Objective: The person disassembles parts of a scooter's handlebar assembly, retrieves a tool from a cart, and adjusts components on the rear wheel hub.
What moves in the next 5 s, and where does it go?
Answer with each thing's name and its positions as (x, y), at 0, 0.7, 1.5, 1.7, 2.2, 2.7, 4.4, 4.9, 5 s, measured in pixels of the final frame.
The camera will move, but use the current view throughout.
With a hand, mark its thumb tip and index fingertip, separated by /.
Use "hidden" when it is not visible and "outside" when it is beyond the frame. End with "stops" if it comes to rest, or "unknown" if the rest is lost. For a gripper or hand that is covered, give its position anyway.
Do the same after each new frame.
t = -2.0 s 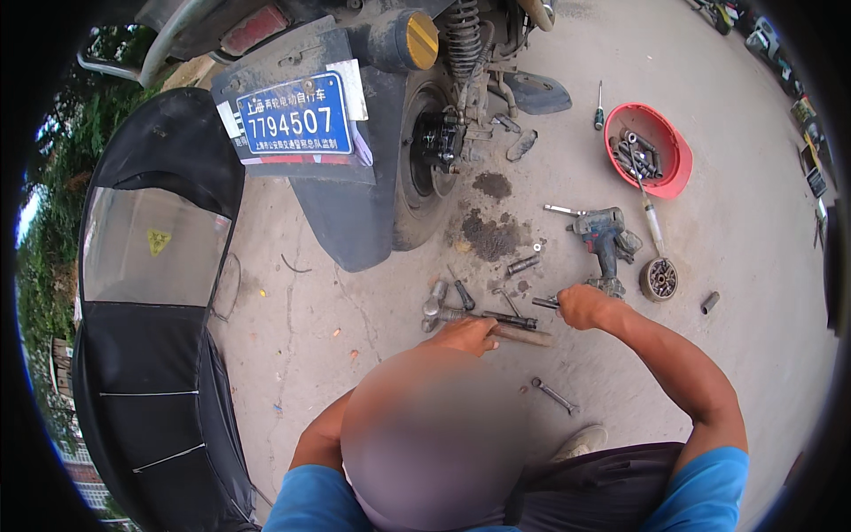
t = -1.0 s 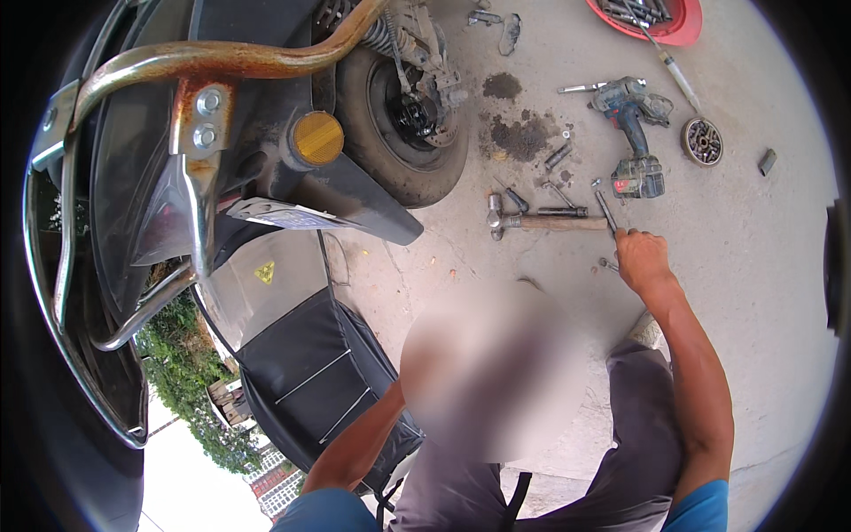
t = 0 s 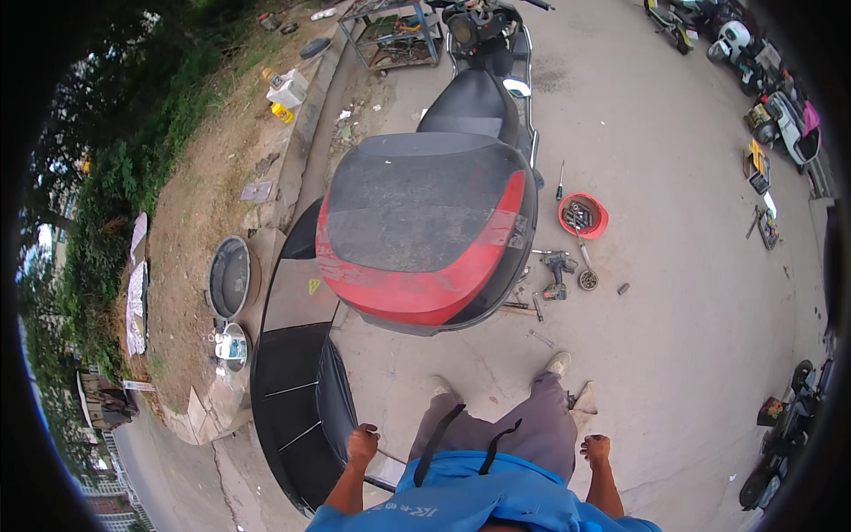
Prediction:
left hand: (377, 436)/(373, 430) (312, 313)/(310, 305) (324, 165)/(325, 161) (332, 135)/(334, 132) (335, 102)/(336, 101) (330, 75)/(332, 77) outside stops
right hand: (586, 438)/(584, 440) (519, 448)/(526, 453) (422, 331)/(428, 340) (400, 301)/(405, 310) (398, 79)/(404, 88) (434, 4)/(431, 11) (425, 11)/(425, 15) stops

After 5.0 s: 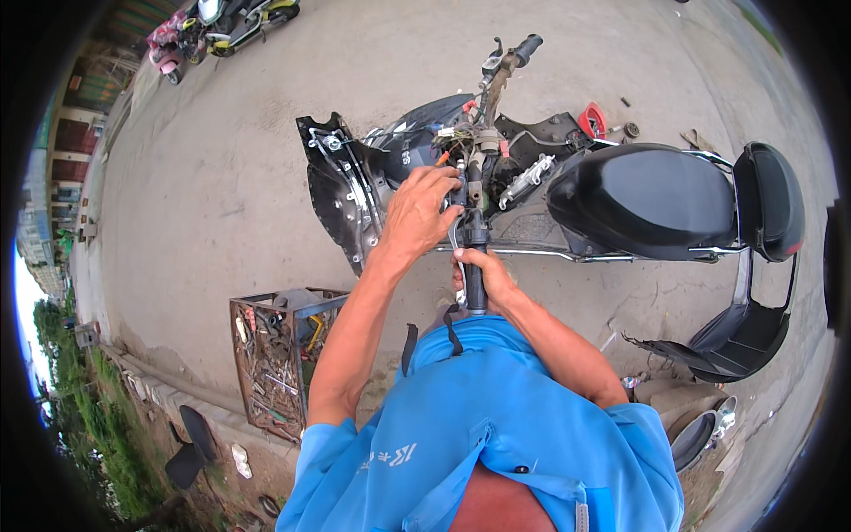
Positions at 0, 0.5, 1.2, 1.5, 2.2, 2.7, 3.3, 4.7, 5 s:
silver brake lever: (456, 255) (438, 263) (440, 262) (440, 263) (443, 263) (445, 262) (440, 258) (456, 250) (475, 254)
left hand: (456, 210)/(456, 186) (454, 209)/(456, 187) (455, 206)/(461, 176) (455, 206)/(462, 174) (456, 208)/(456, 178) (443, 204)/(436, 173) (451, 206)/(456, 177) (363, 311)/(357, 304) (348, 356)/(344, 355)
right hand: (458, 255)/(453, 261) (456, 253)/(443, 251) (456, 251)/(443, 250) (455, 251)/(442, 250) (453, 253)/(441, 252) (450, 255)/(443, 254) (454, 250)/(440, 251) (497, 232)/(478, 232) (502, 220)/(480, 225)

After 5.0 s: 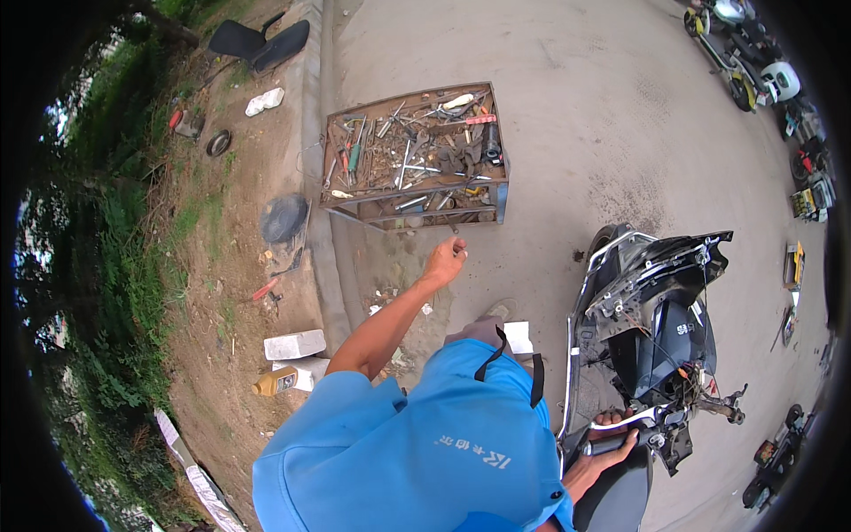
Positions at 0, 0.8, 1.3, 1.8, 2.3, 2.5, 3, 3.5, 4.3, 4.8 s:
silver brake lever: (620, 423) (636, 403) (632, 416) (638, 419) (635, 425) (633, 443) stops
dirty gray rag: (460, 158) (460, 158) (460, 158) (460, 158) (460, 158) (460, 158) (465, 152) (413, 144) (403, 153) (403, 153)
left hand: (466, 254)/(464, 246) (421, 317)/(418, 316) (398, 319)/(396, 317) (383, 228)/(378, 222) (381, 213)/(377, 206) (391, 202)/(385, 191) (479, 182)/(478, 152) (410, 166)/(410, 154) (437, 190)/(436, 179) (461, 179)/(466, 158)
right hand: (637, 432)/(630, 408) (652, 421)/(640, 401) (648, 421)/(636, 402) (653, 432)/(639, 422) (645, 441)/(632, 425) (647, 446)/(633, 428) (644, 457)/(631, 428) stops

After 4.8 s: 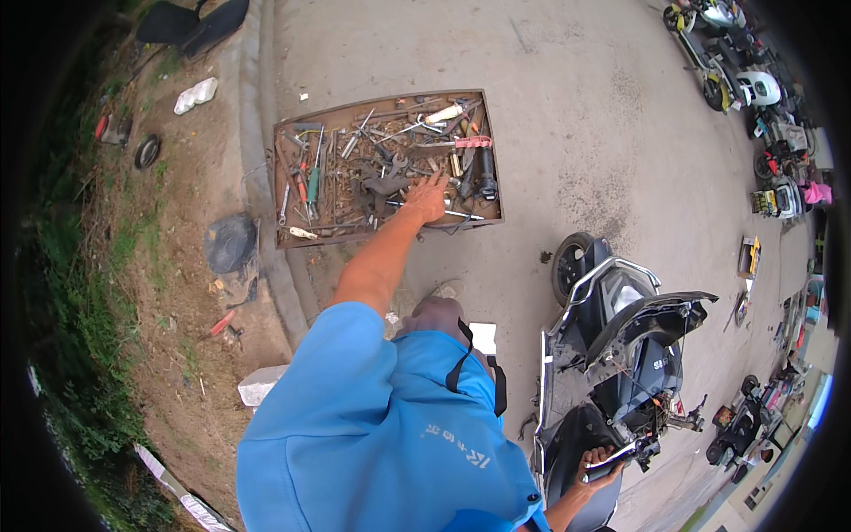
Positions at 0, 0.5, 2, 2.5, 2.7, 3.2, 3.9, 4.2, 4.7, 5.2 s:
silver brake lever: (610, 458) (609, 453) (600, 451) (602, 444) (599, 433) (602, 432) (607, 420) stops
tubular metal socket wrench: hidden hidden hidden hidden (382, 86) (606, 312) (648, 423) (649, 421) (652, 409) (678, 401)
left hand: (440, 202)/(444, 175) (432, 203)/(437, 188) (378, 114)/(389, 105) (356, 104)/(360, 96) (370, 96)/(370, 92) (589, 340)/(596, 328) (635, 428)/(657, 415) (636, 424)/(655, 413) (635, 418)/(656, 403) (652, 423)/(657, 414)
right hand: (625, 465)/(614, 443) (624, 463)/(613, 440) (608, 464)/(598, 449) (609, 458)/(601, 439) (612, 450)/(601, 430) (613, 438)/(602, 428) (617, 435)/(607, 416) stops

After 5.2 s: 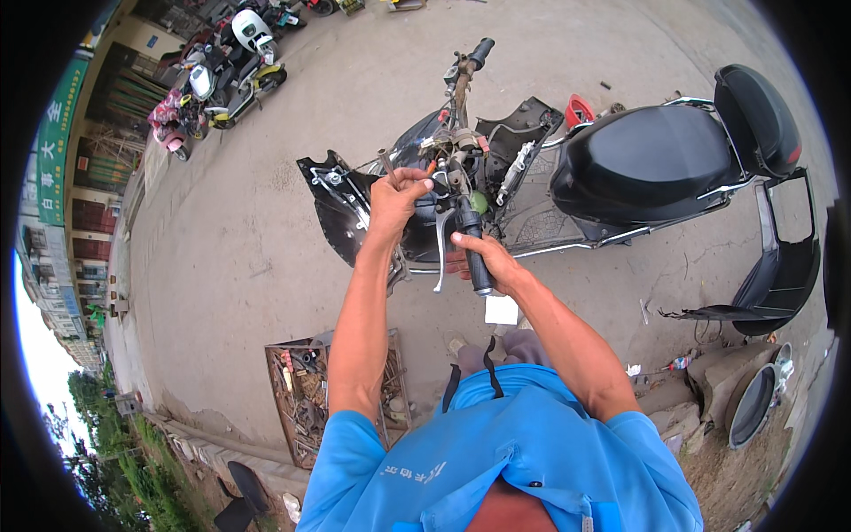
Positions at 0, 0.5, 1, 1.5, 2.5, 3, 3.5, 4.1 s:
silver brake lever: (441, 250) (443, 252) (447, 252) (452, 251) (451, 253) (445, 252) (448, 252) (464, 252)
tubular metal socket wrench: (388, 166) (373, 193) (370, 186) (379, 174) (400, 146) (419, 143) (432, 150) (434, 153)
left hand: (432, 184)/(424, 178) (422, 193)/(415, 189) (419, 191)/(412, 188) (425, 184)/(418, 180) (435, 178)/(432, 175) (447, 177)/(441, 168) (453, 184)/(441, 179) (454, 186)/(442, 179)

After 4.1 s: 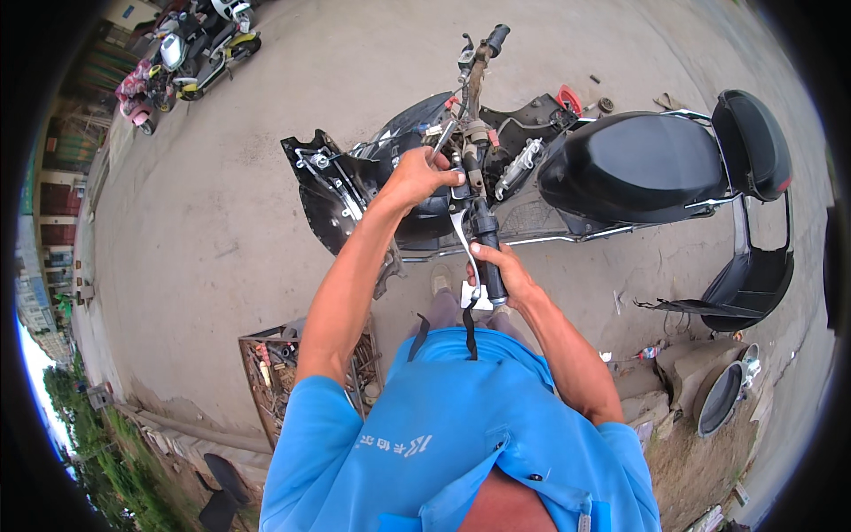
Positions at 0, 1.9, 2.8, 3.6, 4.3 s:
tubular metal socket wrench: (441, 142) (452, 145) (400, 189) (457, 136) (456, 169)
left hand: (462, 180)/(446, 171) (468, 180)/(448, 172) (430, 206)/(419, 208) (472, 159)/(474, 164) (467, 205)/(459, 173)
right hand: (473, 248)/(463, 248) (481, 244)/(465, 250) (492, 254)/(483, 256) (497, 260)/(480, 261) (490, 250)/(478, 258)

